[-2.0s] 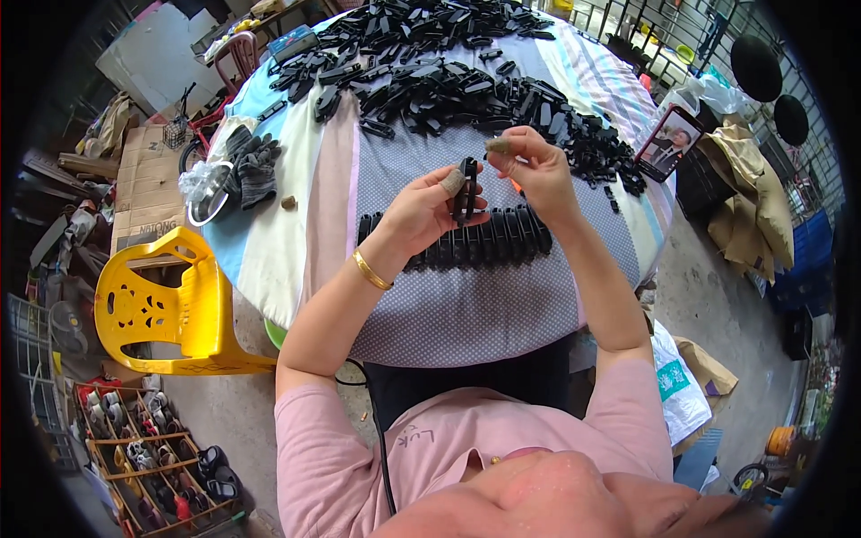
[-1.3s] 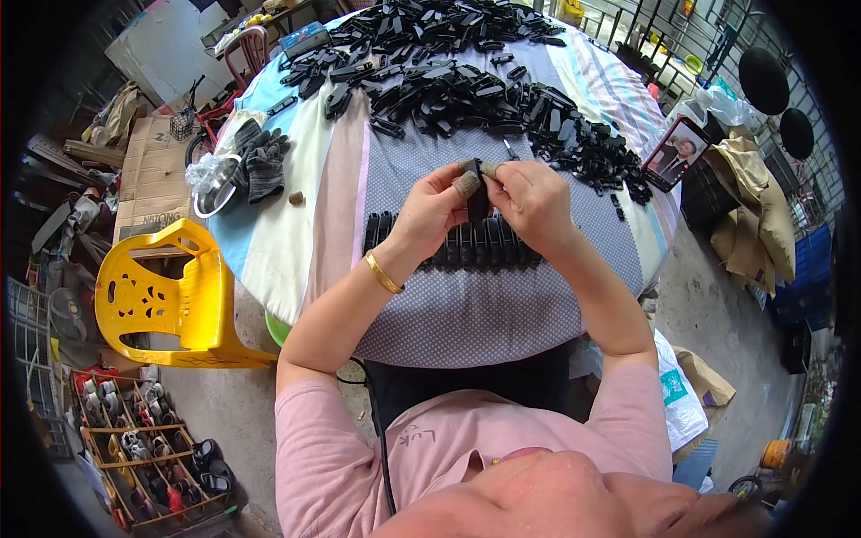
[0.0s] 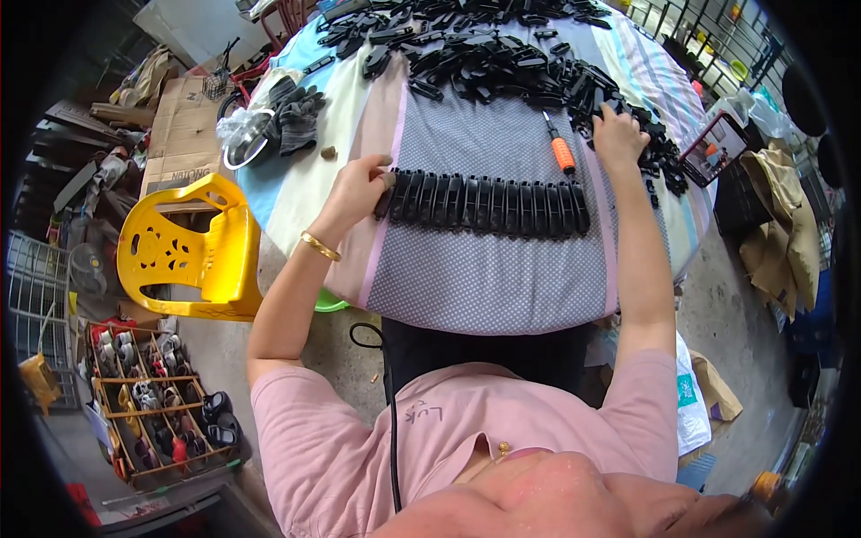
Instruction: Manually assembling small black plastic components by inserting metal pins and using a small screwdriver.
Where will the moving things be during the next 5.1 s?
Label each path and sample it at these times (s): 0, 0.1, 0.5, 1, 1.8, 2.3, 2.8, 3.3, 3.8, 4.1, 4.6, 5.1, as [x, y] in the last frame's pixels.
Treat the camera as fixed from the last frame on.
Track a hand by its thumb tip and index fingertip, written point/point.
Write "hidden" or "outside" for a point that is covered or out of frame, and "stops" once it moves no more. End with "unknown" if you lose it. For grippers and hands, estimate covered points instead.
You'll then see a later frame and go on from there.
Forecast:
black plastic clip: hidden hidden hidden [522, 141] [506, 158] [498, 165] [504, 164] [498, 157] [407, 124] [363, 190] [367, 193] [372, 198]
left hand: [386, 177]/[390, 166] [386, 178]/[387, 164] [432, 154]/[429, 134] [515, 155]/[519, 125] [494, 141]/[520, 144] [498, 145]/[511, 145] [496, 145]/[512, 141] [492, 141]/[508, 137] [413, 132]/[413, 119] [361, 180]/[369, 172] [449, 144]/[448, 121] [560, 134]/[560, 85]
right hand: [595, 118]/[602, 108] [596, 120]/[601, 109] [602, 113]/[604, 110] [540, 132]/[534, 126] [568, 134]/[571, 130] [521, 145]/[517, 136] [520, 150]/[524, 142] [504, 162]/[508, 155] [619, 106]/[624, 96] [615, 120]/[627, 111] [616, 114]/[612, 102] [580, 105]/[572, 91]

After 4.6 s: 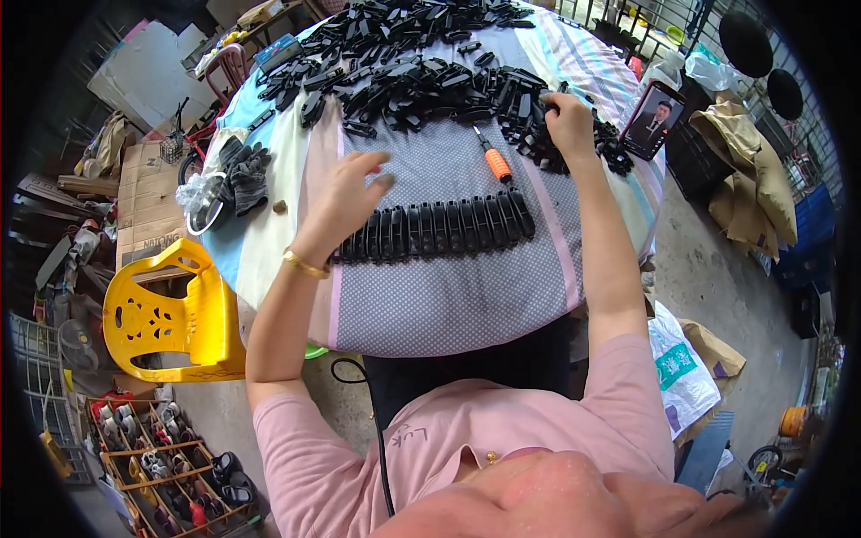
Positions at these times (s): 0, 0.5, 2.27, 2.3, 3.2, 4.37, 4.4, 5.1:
black plastic clip: hidden [495, 127] [427, 165] [429, 165] [533, 210] stops
black plastic clip: hidden hidden hidden hidden hidden [405, 152] [404, 151] [421, 145]
left hand: [384, 178]/[380, 156] [491, 144]/[481, 97] [430, 163]/[437, 139] [429, 162]/[436, 139] [465, 200]/[464, 180] [411, 155]/[414, 154] [410, 155]/[413, 154] [414, 155]/[412, 141]
right hand: [547, 110]/[540, 99] [504, 111]/[495, 99] [438, 182]/[443, 163] [438, 184]/[442, 163] [536, 171]/[538, 160] [429, 160]/[421, 148] [429, 159]/[423, 148] [543, 139]/[545, 137]

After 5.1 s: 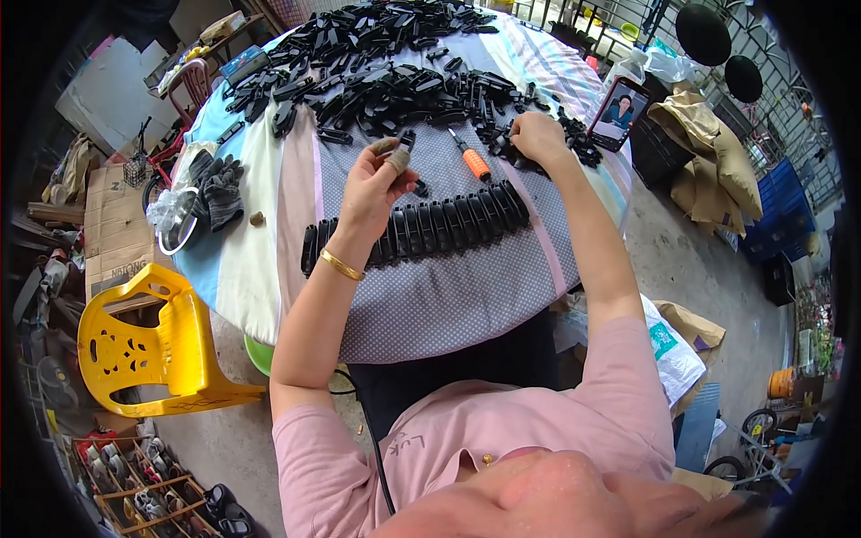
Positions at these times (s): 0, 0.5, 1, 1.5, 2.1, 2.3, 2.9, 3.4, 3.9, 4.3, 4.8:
black plastic clip: [404, 147] [417, 167] [430, 174] [430, 170] [436, 173] [430, 169] [470, 137] [531, 192] [524, 200] stops
black plastic clip: [420, 188] [420, 188] [420, 188] [420, 188] [420, 188] [420, 188] [420, 188] [420, 188] [411, 180] [407, 153] [409, 173]
left hand: [398, 156]/[394, 144] [402, 165]/[414, 150] [418, 168]/[426, 154] [417, 167]/[429, 153] [429, 175]/[436, 151] [425, 172]/[430, 148] [409, 159]/[410, 137] [389, 182]/[400, 160] [391, 184]/[404, 166] [412, 161]/[410, 150] [404, 163]/[417, 154]
right hand: [515, 138]/[516, 136] [504, 138]/[506, 131] [506, 121]/[510, 119] [458, 140]/[446, 126] [448, 158]/[449, 150] [445, 161]/[443, 153] [474, 158]/[472, 123] [532, 204]/[530, 181] [522, 192]/[520, 176] [521, 171]/[520, 160] [517, 161]/[516, 157]

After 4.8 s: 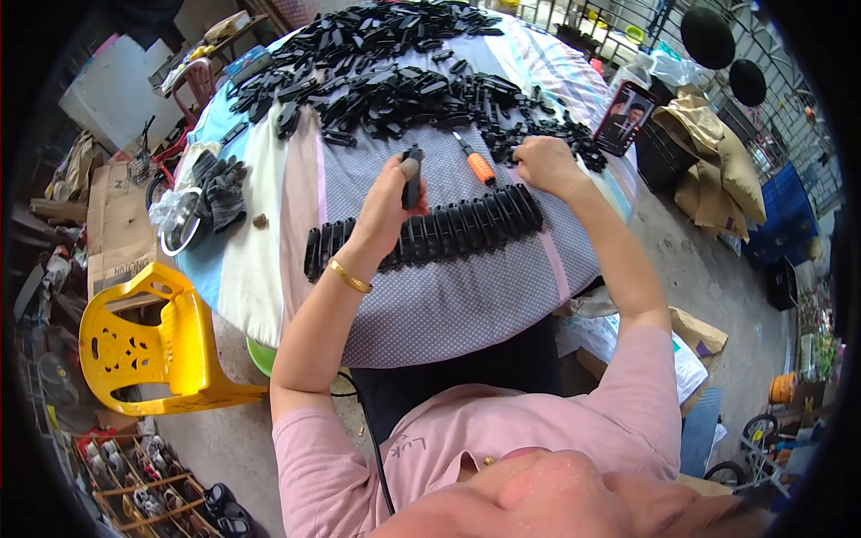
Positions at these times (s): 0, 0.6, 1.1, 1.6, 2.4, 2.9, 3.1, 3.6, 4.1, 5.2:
black plastic clip: [412, 179] [428, 180] [429, 170] [443, 185] [483, 161] [541, 202] stops
black plastic clip: hidden hidden hidden hidden hidden hidden hidden [484, 119] [449, 188] [443, 191]
left hand: [407, 168]/[420, 159] [433, 179]/[423, 162] [425, 179]/[428, 160] [433, 179]/[441, 165] [431, 171]/[439, 157] [445, 192]/[447, 179] [449, 194]/[448, 181] [437, 178]/[436, 164] [439, 179]/[452, 169] [438, 190]/[441, 169]
right hand: [520, 166]/[520, 162] [476, 143]/[464, 131] [443, 174]/[432, 159] [456, 170]/[449, 157] [492, 181]/[490, 151] [540, 184]/[539, 178] [513, 133]/[515, 125] [493, 134]/[490, 121] [532, 162]/[530, 151] [462, 151]/[451, 141]

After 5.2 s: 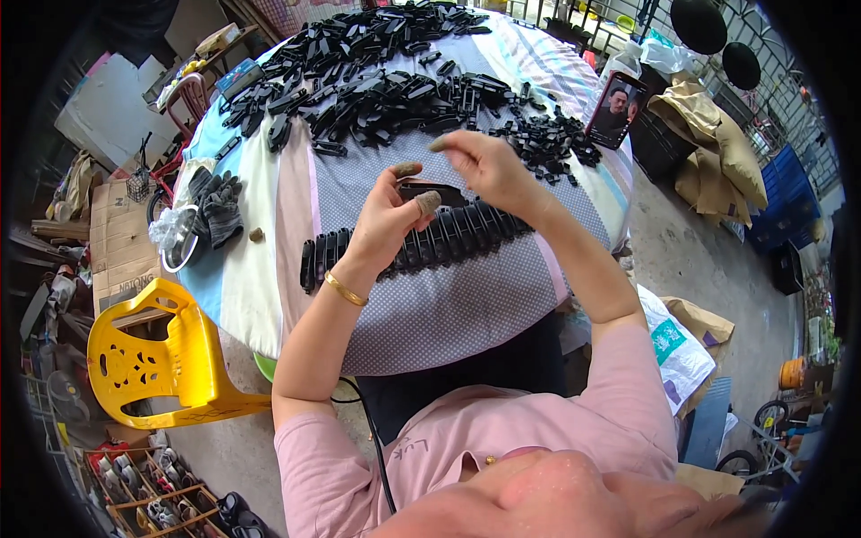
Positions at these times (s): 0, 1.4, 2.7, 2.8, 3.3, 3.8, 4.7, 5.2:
black plastic clip: [433, 195] [426, 191] [548, 199] stops
black plastic clip: hidden hidden hidden hidden [413, 162] [444, 186] [457, 191] [441, 182]
left hand: [427, 195]/[429, 174] [419, 183]/[432, 167] [375, 140]/[382, 132] [375, 138]/[384, 129] [394, 146]/[412, 152] [428, 174]/[449, 164] [443, 180]/[456, 160] [439, 178]/[448, 160]
right hand: [450, 153]/[439, 145] [439, 179]/[438, 164] [545, 196]/[543, 181] [546, 187]/[544, 177] [531, 168]/[535, 160] [462, 160]/[461, 154] [468, 172]/[471, 165] [454, 202]/[456, 182]

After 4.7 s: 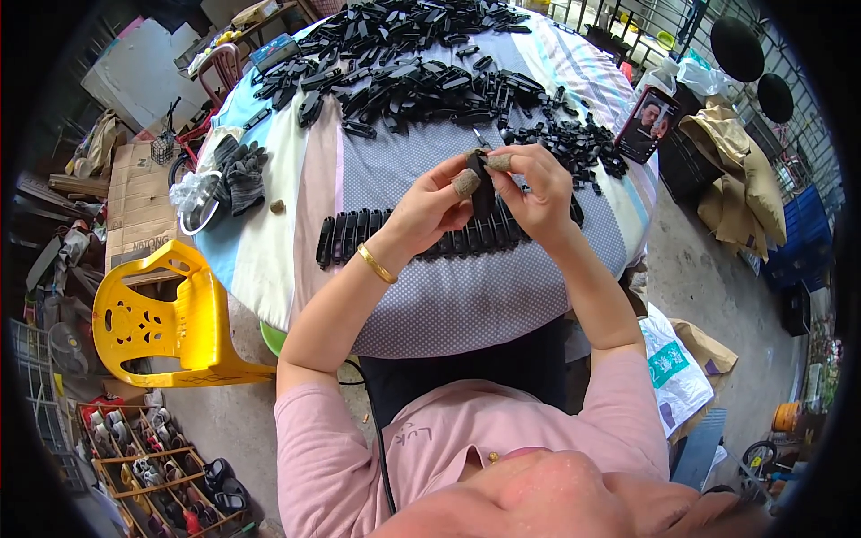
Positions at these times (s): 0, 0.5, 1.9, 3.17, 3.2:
black plastic clip: [482, 186] [466, 175] [583, 210] stops
left hand: [470, 173]/[484, 155] [465, 171]/[476, 154] [509, 121]/[489, 118] [426, 152]/[458, 157] [424, 151]/[456, 158]
right hand: [495, 168]/[498, 162] [478, 196]/[482, 177] [549, 141]/[551, 139] [476, 148]/[477, 134] [475, 150]/[475, 137]

